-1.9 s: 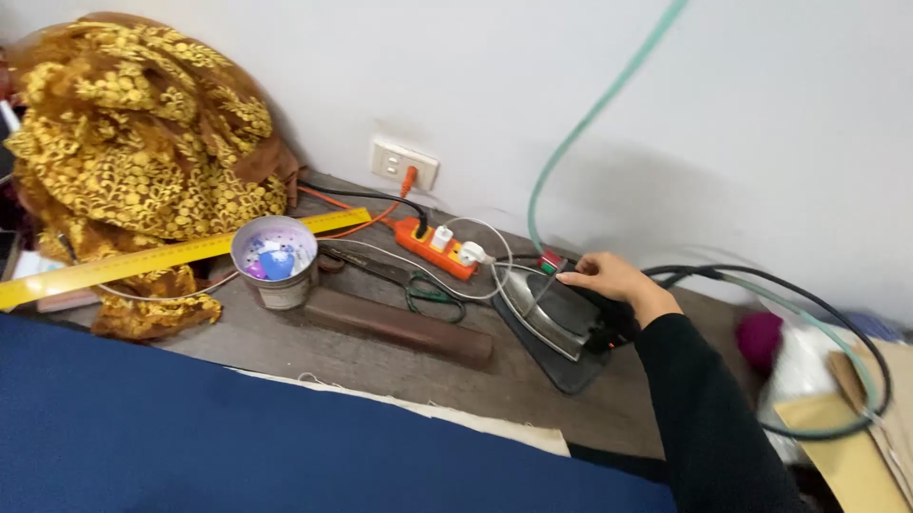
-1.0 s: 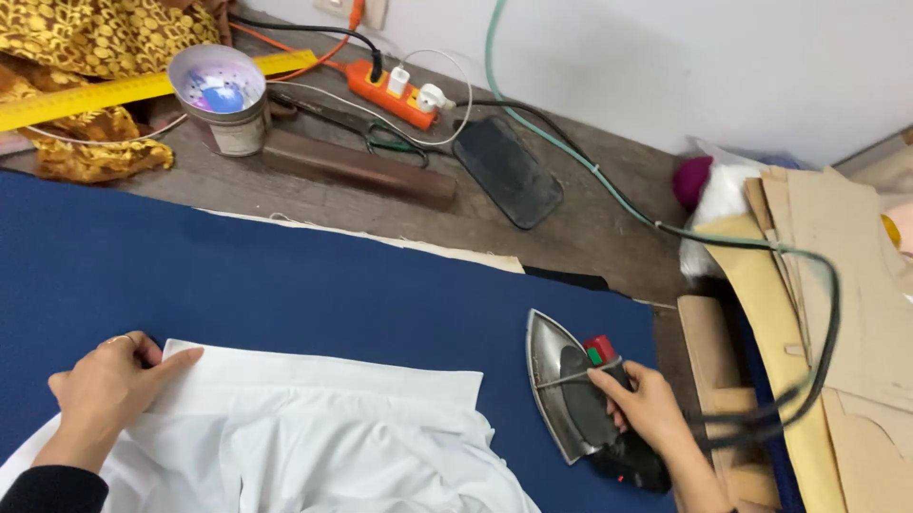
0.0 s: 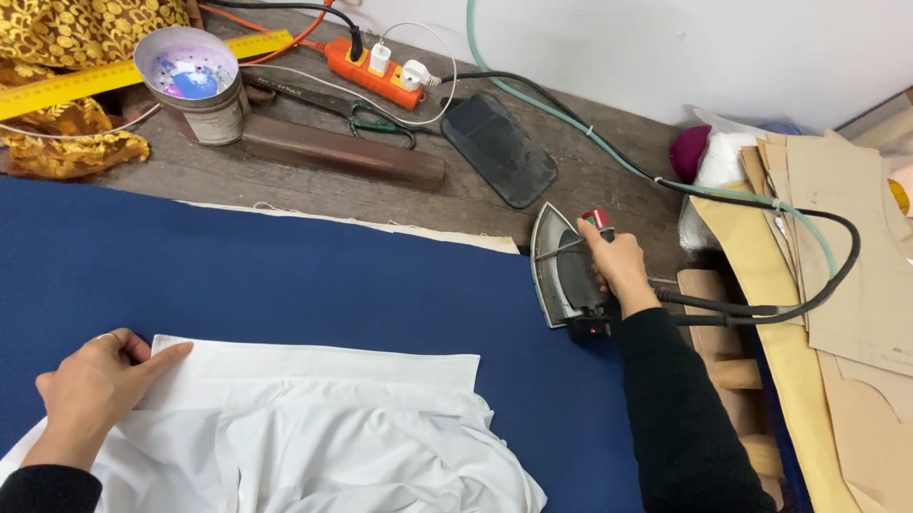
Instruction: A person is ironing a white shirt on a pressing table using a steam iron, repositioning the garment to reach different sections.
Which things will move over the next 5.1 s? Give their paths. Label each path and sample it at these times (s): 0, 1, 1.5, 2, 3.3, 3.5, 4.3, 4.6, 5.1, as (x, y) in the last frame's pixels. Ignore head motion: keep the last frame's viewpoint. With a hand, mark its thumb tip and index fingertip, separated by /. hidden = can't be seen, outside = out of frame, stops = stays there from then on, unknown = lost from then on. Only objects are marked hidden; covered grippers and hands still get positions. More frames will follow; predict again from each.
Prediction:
steam iron with black handle: (575, 275) (606, 399) (599, 338) (587, 337) (215, 366) (297, 370) (297, 368) (212, 367) (527, 273)
left hand: (185, 344)/(143, 377) (186, 344)/(147, 374) (174, 347)/(144, 372) (87, 411)/(73, 433) (56, 437)/(51, 473) (60, 436)/(53, 474) (62, 436)/(58, 469) (57, 438)/(53, 474) (65, 431)/(62, 463)
right hand: (580, 222)/(597, 257) (609, 353)/(628, 395) (598, 303)/(613, 318) (578, 292)/(597, 323) (143, 368)/(214, 361) (248, 367)/(311, 365) (234, 382)/(304, 361) (137, 354)/(219, 355) (505, 227)/(529, 248)

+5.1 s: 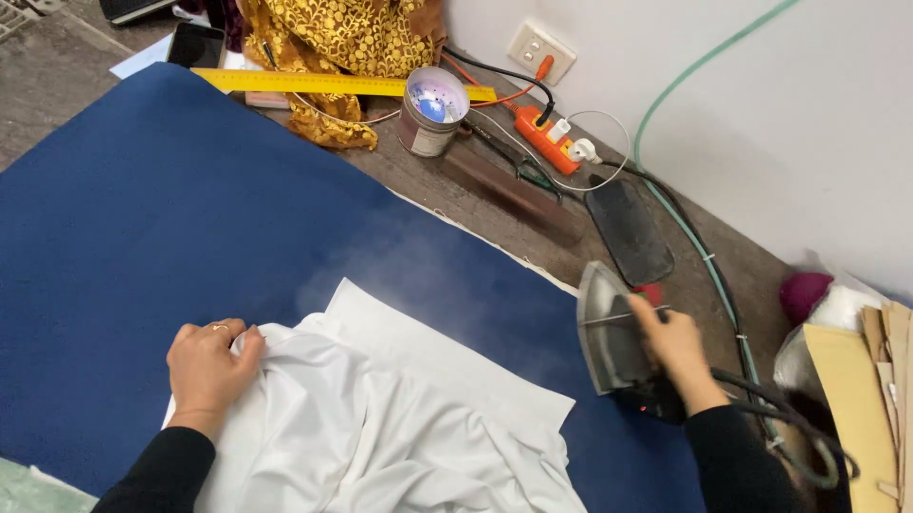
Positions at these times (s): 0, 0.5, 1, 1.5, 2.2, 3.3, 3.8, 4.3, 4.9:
steam iron with black handle: (631, 348) (650, 282) stops
white shirt: (385, 425) (385, 425) (372, 441) (469, 503) outside outside outside outside (429, 482)
left hand: (250, 332)/(238, 355) (250, 332)/(244, 350) (283, 340)/(268, 358) outside outside outside outside (240, 295)/(246, 267) (363, 321)/(345, 318)
right hand: (629, 299)/(641, 326) (659, 250)/(673, 268) (422, 326)/(427, 354) (435, 418)/(446, 463) unknown

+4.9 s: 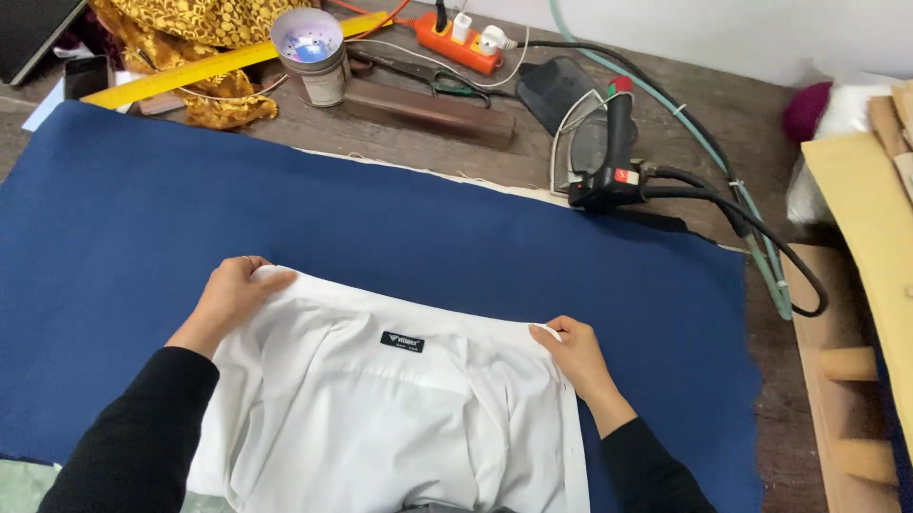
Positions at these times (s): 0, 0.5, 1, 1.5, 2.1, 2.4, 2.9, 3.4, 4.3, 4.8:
steam iron with black handle: (599, 150) (599, 150) (599, 151) (557, 261) (496, 308) (392, 278) (342, 267) (531, 297) (591, 145) (538, 150)
white shirt: (399, 406) (390, 355) (353, 343) (321, 350) (328, 360) (335, 362) (323, 365) (323, 365) (323, 365) (313, 417)
left hand: (295, 279)/(282, 282) (303, 275)/(285, 285) (299, 270)/(284, 286) (293, 268)/(284, 284) (295, 275)/(286, 282) (302, 272)/(289, 282) (182, 271)/(212, 299) (225, 275)/(233, 316) (255, 301)/(251, 309) (329, 337)/(329, 333)
right hand: (533, 332)/(542, 337) (639, 182)/(648, 188) (609, 93)/(610, 120) (564, 242)/(593, 259) (489, 318)/(526, 318) (383, 285)/(428, 283) (331, 269)/(371, 269) (524, 298)/(554, 294) (608, 94)/(620, 115) (310, 306)/(319, 318)

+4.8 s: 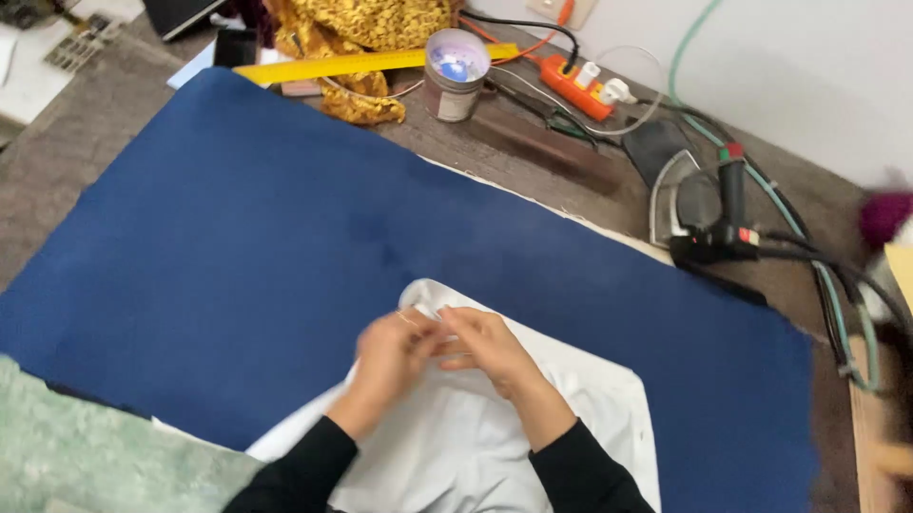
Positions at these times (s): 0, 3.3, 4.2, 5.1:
white shirt: (478, 420) (582, 30) (664, 94) (504, 262)
left hand: (442, 340)/(444, 337) outside outside (310, 254)/(317, 223)
right hand: (439, 308)/(431, 320) (694, 171)/(697, 167) outside (676, 418)/(703, 423)

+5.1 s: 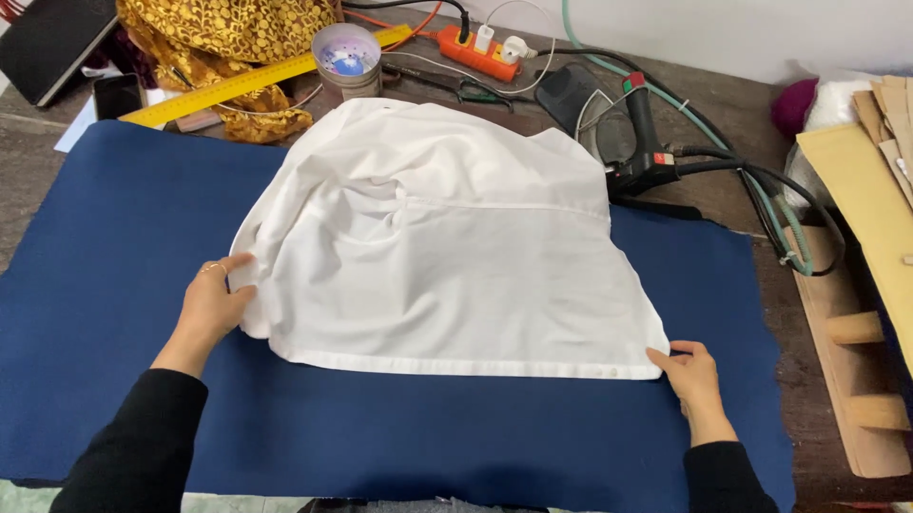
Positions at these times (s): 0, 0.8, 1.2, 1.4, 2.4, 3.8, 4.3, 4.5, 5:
steam iron with black handle: (629, 143) (629, 143) (629, 143) (629, 143) (629, 143) (629, 143) (629, 143) (628, 142) (668, 187)
white shirt: (442, 249) (433, 304) (427, 297) (428, 270) (429, 278) (418, 301) stops
left hand: (249, 292)/(248, 260) (322, 325)/(332, 306) (401, 257)/(402, 242) (369, 258)/(368, 251) (190, 356)/(176, 351) (430, 298)/(412, 263) (428, 295)/(412, 257) (427, 300)/(413, 266) (423, 300)/(410, 270)
right hand: (645, 351)/(671, 348) (642, 297)/(648, 298) (586, 255)/(597, 251) (616, 233)/(627, 233) (682, 379)/(695, 383) (584, 289)/(594, 259) (655, 108)/(671, 100) (627, 91)/(626, 114) (664, 166)/(689, 179)

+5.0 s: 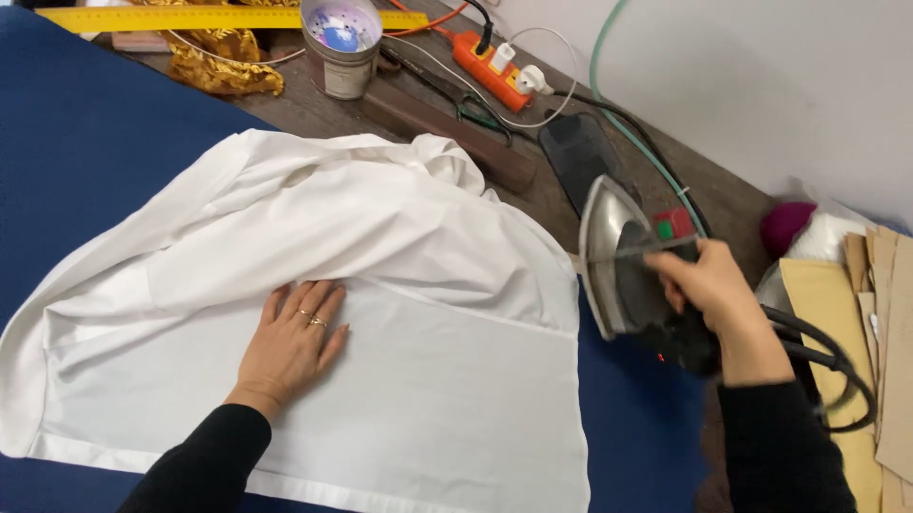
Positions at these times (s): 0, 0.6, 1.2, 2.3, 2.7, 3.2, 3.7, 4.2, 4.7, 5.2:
steam iron with black handle: (645, 278) (554, 379) (496, 366) (385, 341) (402, 358) (375, 365) (274, 354) (269, 347) (267, 344) (256, 336)
white shirt: (335, 328) (335, 328) (335, 328) (335, 328) (335, 328) (335, 328) (335, 328) (342, 317) (361, 317) (344, 320)
left hand: (344, 328)/(340, 289) (345, 321)/(340, 290) (329, 314)/(322, 282) (277, 348)/(270, 302) (271, 348)/(266, 299) (220, 342)/(207, 300) (136, 307)/(122, 274) (107, 274)/(85, 276) (135, 280)/(130, 261) (93, 280)/(78, 264)
right hand: (647, 257)/(668, 280) (564, 385)/(567, 368) (504, 372)/(507, 353) (372, 329)/(389, 346) (392, 350)/(412, 360) (363, 359)/(381, 372) (252, 341)/(267, 355) (246, 336)/(271, 347) (240, 334)/(266, 341) (220, 334)/(266, 319)

